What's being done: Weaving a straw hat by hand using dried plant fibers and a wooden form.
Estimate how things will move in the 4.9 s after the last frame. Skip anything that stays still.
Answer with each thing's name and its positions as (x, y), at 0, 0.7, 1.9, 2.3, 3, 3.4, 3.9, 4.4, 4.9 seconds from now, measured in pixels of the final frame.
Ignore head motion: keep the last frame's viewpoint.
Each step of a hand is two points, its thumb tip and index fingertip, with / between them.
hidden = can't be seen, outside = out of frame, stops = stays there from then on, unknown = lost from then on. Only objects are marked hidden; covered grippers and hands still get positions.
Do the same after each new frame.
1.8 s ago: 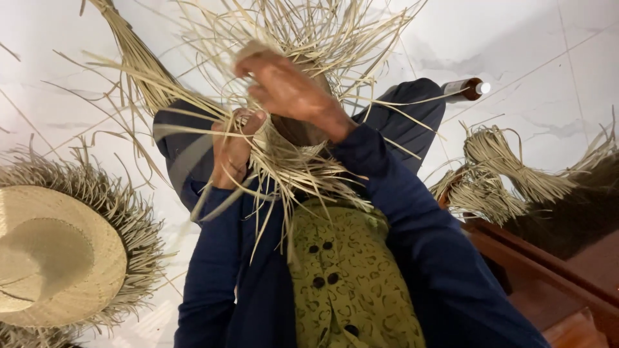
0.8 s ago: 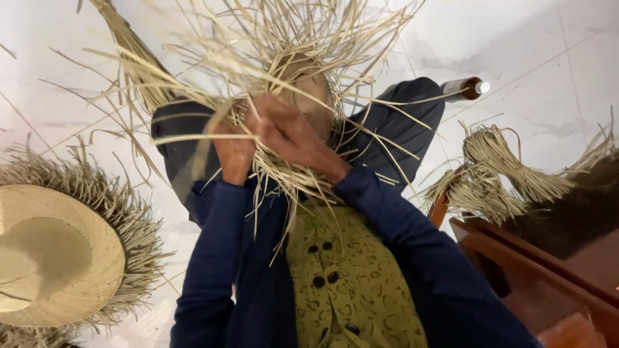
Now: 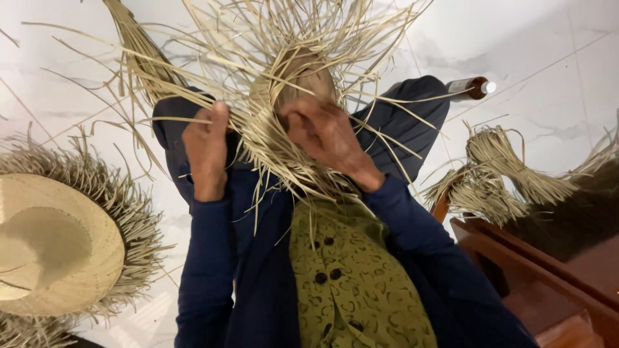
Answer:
left hand: (225, 108)/(229, 118) (251, 124)/(244, 152) (265, 98)/(251, 133) (266, 95)/(251, 125) (270, 110)/(265, 118) (273, 103)/(265, 134) (274, 102)/(265, 126) (273, 99)/(261, 133) (262, 108)/(261, 106)
right hand: (293, 120)/(282, 116) (287, 144)/(277, 171) (274, 110)/(276, 103) (241, 33)/(243, 42) (273, 110)/(275, 106) (273, 110)/(272, 102) (273, 110)/(272, 103) (275, 104)/(275, 98) (275, 111)/(272, 116)

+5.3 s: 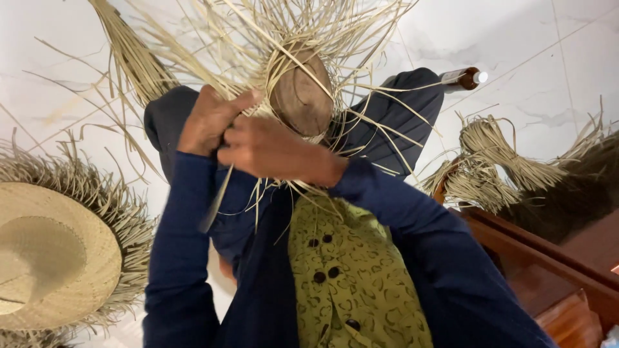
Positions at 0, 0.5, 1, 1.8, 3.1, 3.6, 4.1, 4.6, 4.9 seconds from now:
partly woven straw hat on wooden form: (287, 97) (288, 95) (284, 99) (261, 115) (262, 119) (266, 117) stops
left hand: (259, 92)/(239, 105) (261, 96)/(245, 102) (238, 126)/(229, 130) (226, 131)/(229, 140) (227, 127)/(237, 138) (225, 138)/(222, 130) (231, 135)/(234, 131) (233, 132)/(234, 133) (237, 126)/(237, 121)
right hand: (239, 139)/(243, 155) (219, 152)/(231, 164) (220, 173)/(222, 181) (248, 114)/(239, 118) (230, 132)/(232, 135) (203, 108)/(211, 117) (238, 127)/(232, 125) (234, 123)/(244, 107) (234, 124)/(239, 127)

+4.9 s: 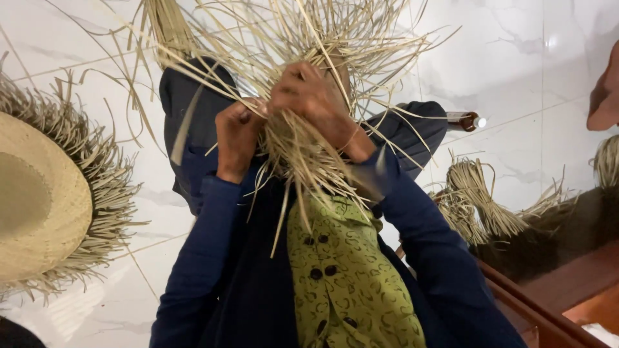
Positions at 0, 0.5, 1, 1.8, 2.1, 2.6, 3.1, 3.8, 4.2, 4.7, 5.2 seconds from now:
left hand: (268, 112)/(268, 108) (266, 111)/(267, 108) (265, 113)/(265, 107) (269, 110)/(268, 99) (271, 101)/(271, 111) (272, 107)/(272, 105) (270, 108)/(269, 105) (275, 104)/(272, 98) (275, 104)/(272, 105) (279, 101)/(272, 96) (278, 98)/(277, 92)
right hand: (271, 109)/(272, 114) (279, 111)/(274, 111) (277, 111)/(281, 115) (273, 99)/(277, 94) (277, 112)/(286, 112) (284, 106)/(270, 108) (276, 100)/(288, 103) (279, 91)/(287, 88) (278, 94)/(272, 89) (282, 74)/(283, 81) (284, 91)/(289, 95)

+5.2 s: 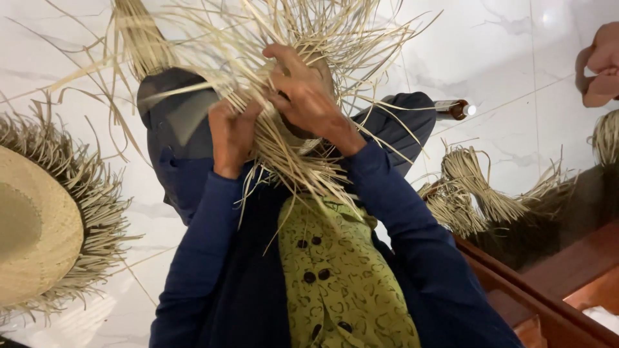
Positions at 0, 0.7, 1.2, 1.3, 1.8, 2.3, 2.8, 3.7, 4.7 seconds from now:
right hand: (264, 94)/(270, 98) (266, 101)/(275, 104) (277, 96)/(282, 93) (279, 98)/(282, 92) (266, 106)/(261, 99) (255, 82)/(257, 86) (264, 91)/(273, 92) (264, 94)/(269, 83) (261, 60)/(263, 61)

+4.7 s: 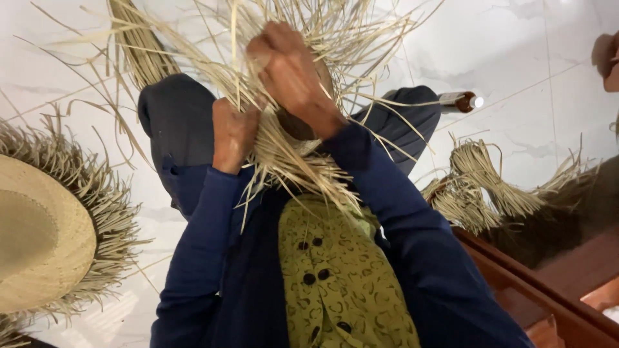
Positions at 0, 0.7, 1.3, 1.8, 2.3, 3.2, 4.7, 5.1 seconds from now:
left hand: (257, 106)/(249, 103) (259, 101)/(258, 107) (249, 98)/(248, 104) (268, 87)/(254, 94) (263, 93)/(251, 112) (265, 88)/(251, 102) (211, 80)/(215, 76) (244, 118)/(238, 114)
right hand: (252, 62)/(255, 63) (261, 92)/(266, 86) (268, 101)/(252, 98) (297, 151)/(298, 150) (280, 85)/(277, 88) unknown

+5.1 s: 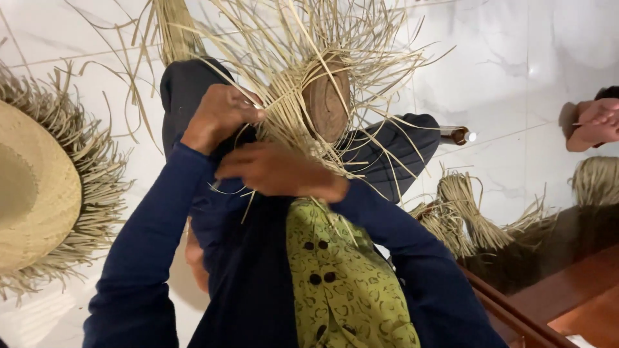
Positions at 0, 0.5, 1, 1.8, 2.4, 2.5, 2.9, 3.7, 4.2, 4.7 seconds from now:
left hand: (267, 115)/(260, 110) (262, 115)/(264, 114) (262, 121)/(262, 117) (267, 115)/(265, 113) (273, 116)/(269, 106) (269, 114)/(272, 111) (277, 118)/(272, 113) (273, 107)/(272, 118) (266, 110)/(270, 116) (282, 105)/(282, 109)
right hand: (241, 169)/(227, 166) (296, 122)/(281, 102) (281, 93)/(267, 92) (262, 99)/(289, 93) (285, 123)/(275, 119) (276, 101)/(271, 99) (288, 116)/(283, 120) (279, 110)/(282, 104) (281, 115)/(283, 116) (290, 108)/(283, 111)

